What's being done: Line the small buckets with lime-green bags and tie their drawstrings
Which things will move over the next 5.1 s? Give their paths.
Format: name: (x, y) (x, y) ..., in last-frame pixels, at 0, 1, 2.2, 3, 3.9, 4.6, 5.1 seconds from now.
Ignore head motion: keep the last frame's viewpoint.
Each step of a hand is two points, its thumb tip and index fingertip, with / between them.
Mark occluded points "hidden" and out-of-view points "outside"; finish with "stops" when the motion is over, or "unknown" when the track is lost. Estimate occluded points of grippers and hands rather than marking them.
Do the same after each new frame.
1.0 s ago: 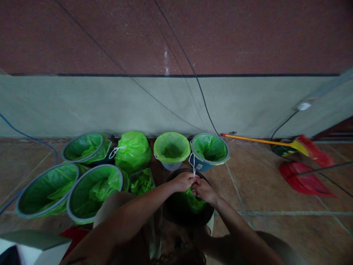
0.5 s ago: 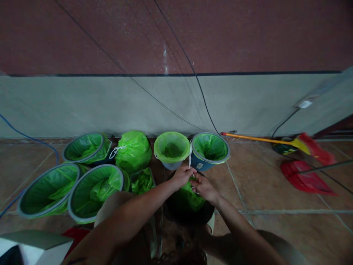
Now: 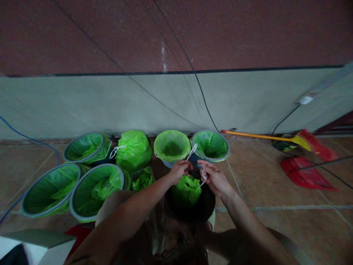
left hand: (191, 163)/(192, 168) (196, 174)/(197, 179) (196, 178)/(198, 179) (195, 172)/(198, 175) (186, 168)/(189, 170) (193, 168)/(193, 169) (195, 175)/(198, 179)
right hand: (202, 164)/(198, 162) (200, 177)/(196, 175) unknown

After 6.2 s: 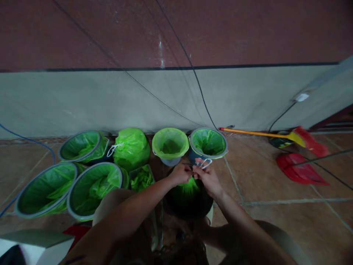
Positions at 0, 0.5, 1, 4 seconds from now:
lime-green bag with white drawstring: (188, 188) (188, 187) (186, 186) (195, 199)
left hand: (193, 174)/(193, 176) (196, 170)/(194, 175) (190, 171)/(192, 172) (192, 185)/(196, 177)
right hand: (193, 166)/(196, 160) (193, 170)/(194, 173) (193, 179)/(195, 183) unknown

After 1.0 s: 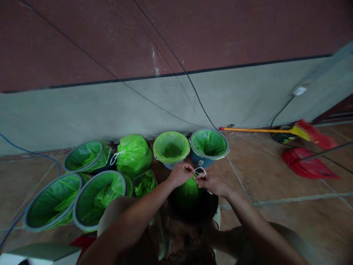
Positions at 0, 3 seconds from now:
lime-green bag with white drawstring: (189, 190) (200, 203)
left hand: (193, 174)/(194, 175) (196, 189)/(199, 180)

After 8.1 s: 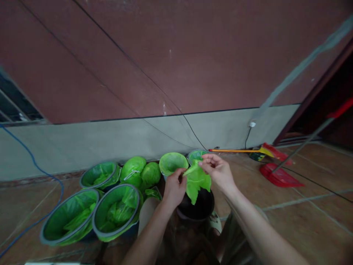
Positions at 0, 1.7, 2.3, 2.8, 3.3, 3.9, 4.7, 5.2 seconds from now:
lime-green plastic bag: (196, 180) (174, 203) (165, 203) (175, 215) (192, 228) (192, 227) (202, 218) (217, 200)
left hand: (187, 176)/(190, 173) (132, 191)/(130, 191) (122, 209)/(123, 208) (123, 207)/(119, 207) (187, 197)/(189, 193) (174, 185)/(179, 184) (188, 192)/(191, 191) (162, 195)/(165, 195)
right hand: (199, 161)/(202, 158) (228, 196)/(224, 192) (207, 181)/(202, 185) (206, 182)/(206, 184) (195, 187)/(194, 191) (189, 190)/(186, 180) (213, 171)/(210, 171) (270, 148)/(271, 148)

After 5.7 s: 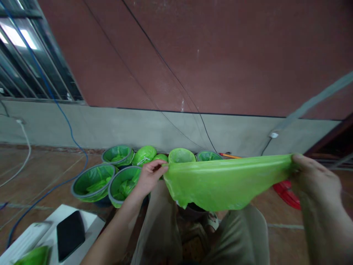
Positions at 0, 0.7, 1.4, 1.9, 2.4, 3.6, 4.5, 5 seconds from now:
lime-green plastic bag: (221, 182) (216, 186) (226, 172) (229, 174) (223, 175) (189, 180) (172, 205) (175, 211)
left hand: (169, 167)/(168, 167) (200, 170)/(199, 176) (183, 177)/(184, 175) (184, 186)/(186, 179) (170, 168)/(171, 170) (142, 175)/(143, 172) (137, 186)/(144, 191) unknown
right hand: (290, 154)/(293, 156) (209, 162)/(206, 164) (292, 149)/(296, 148) (302, 167)/(309, 169) (290, 173)/(295, 175) (228, 222)/(227, 230) (165, 261)/outside (180, 245)/(178, 247)

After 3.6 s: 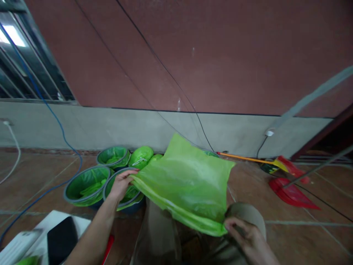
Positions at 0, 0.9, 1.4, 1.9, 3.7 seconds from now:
lime-green plastic bag: (185, 184) (169, 210) (171, 217) (160, 226) (170, 194)
left hand: (137, 180)/(138, 176) (132, 191)/(140, 196) unknown
right hand: (225, 227)/(225, 236) outside (175, 255)/(174, 256) unknown

